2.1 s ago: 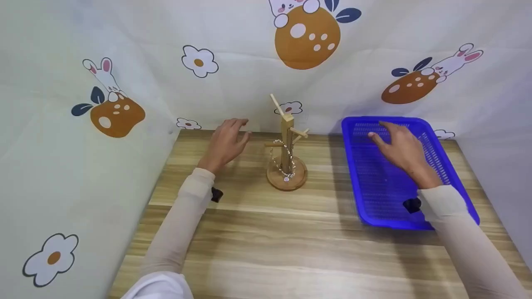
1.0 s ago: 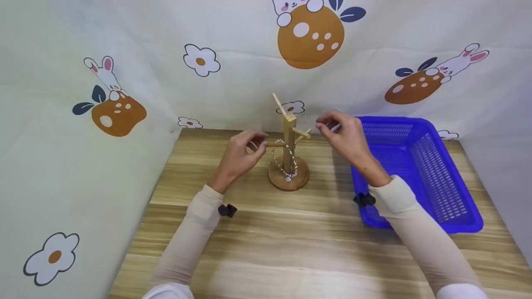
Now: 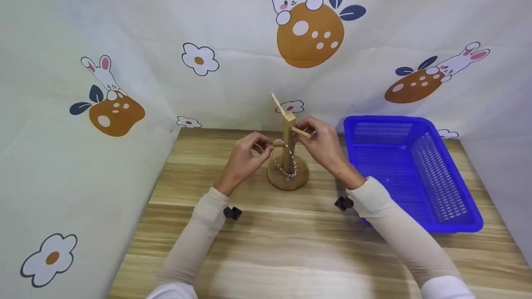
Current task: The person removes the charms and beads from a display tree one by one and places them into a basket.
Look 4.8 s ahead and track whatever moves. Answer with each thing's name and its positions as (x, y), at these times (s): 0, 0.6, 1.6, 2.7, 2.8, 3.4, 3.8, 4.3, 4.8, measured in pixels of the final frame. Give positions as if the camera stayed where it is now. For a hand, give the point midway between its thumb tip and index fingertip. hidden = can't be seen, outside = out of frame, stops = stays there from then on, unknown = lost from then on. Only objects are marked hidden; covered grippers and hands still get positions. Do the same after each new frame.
silver chain necklace with small pendant: hidden (297, 145) (298, 146) (301, 147) (301, 147) (304, 145) (307, 144) (312, 139) (317, 140)
right hand: (292, 134) (293, 131) (296, 128) (302, 124) (302, 124) (307, 121) (310, 120) (313, 117) (320, 114)

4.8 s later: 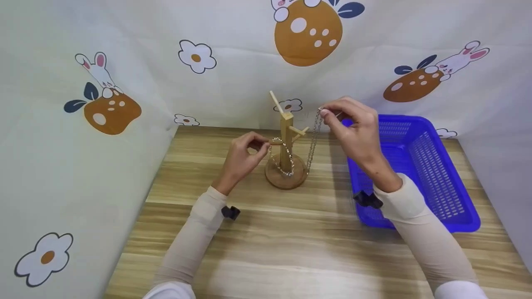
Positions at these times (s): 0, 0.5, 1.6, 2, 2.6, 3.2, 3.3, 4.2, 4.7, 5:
silver chain necklace with small pendant: (314, 140) (328, 133) (367, 114) (376, 109) (386, 104) (388, 105) (388, 106) (381, 118) (374, 129) (372, 133)
right hand: (317, 113) (336, 101) (383, 77) (396, 70) (406, 64) (406, 72) (405, 73) (395, 91) (389, 103) (384, 107)

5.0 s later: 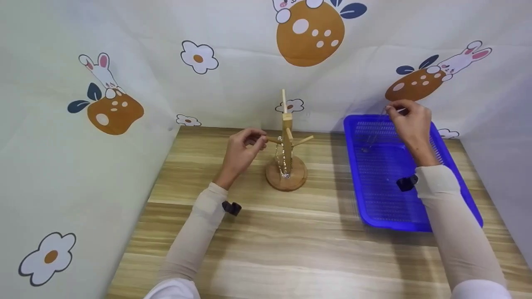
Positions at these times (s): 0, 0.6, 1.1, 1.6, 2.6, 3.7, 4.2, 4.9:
silver chain necklace with small pendant: (374, 133) (370, 141) (365, 145) (363, 148) stops
right hand: (386, 107) (379, 117) (371, 125) (367, 133) (363, 140) (351, 128) (327, 131) (307, 142)

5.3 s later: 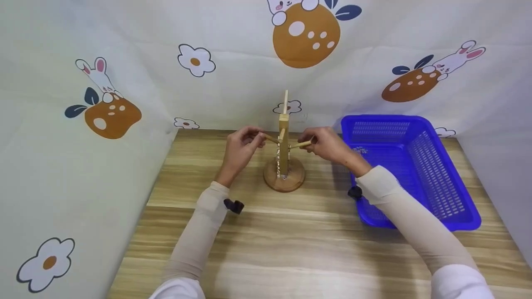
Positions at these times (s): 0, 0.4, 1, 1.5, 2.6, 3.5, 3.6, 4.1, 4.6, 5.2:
silver chain with white beads: (289, 156) (289, 156) (289, 157) (290, 157) (293, 155) (295, 152) (297, 152) (299, 151) (302, 150) (304, 150)
right hand: (298, 149) (291, 151) (288, 151) (290, 150) (294, 145) (296, 137) (297, 137) (300, 135) stops

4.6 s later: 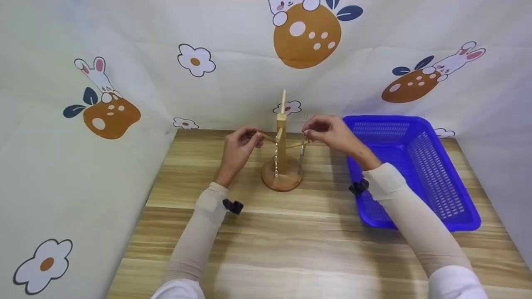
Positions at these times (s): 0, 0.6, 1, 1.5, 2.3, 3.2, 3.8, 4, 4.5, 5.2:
silver chain with white beads: (303, 150) (305, 150) (305, 148) (308, 146) (320, 140) (338, 128) (350, 122) (354, 120) (367, 116) (379, 115)
right hand: (302, 135) (304, 135) (305, 131) (310, 127) (323, 119) (344, 105) (358, 98) (363, 95) (377, 90) (391, 89)

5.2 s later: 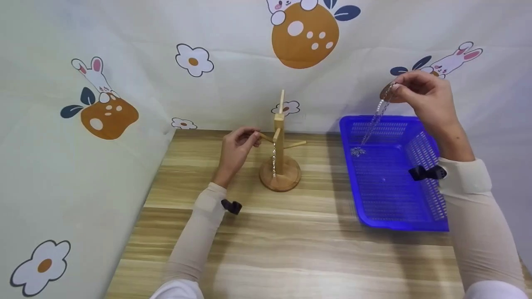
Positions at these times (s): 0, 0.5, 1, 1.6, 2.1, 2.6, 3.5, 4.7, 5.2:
silver chain with white beads: (377, 115) (387, 116) (392, 118) (395, 123) (399, 127) (397, 130) (388, 136) (378, 145) (376, 150)
right hand: (389, 89) (400, 89) (405, 94) (408, 99) (411, 104) (409, 109) (400, 117) (388, 132) (384, 139)

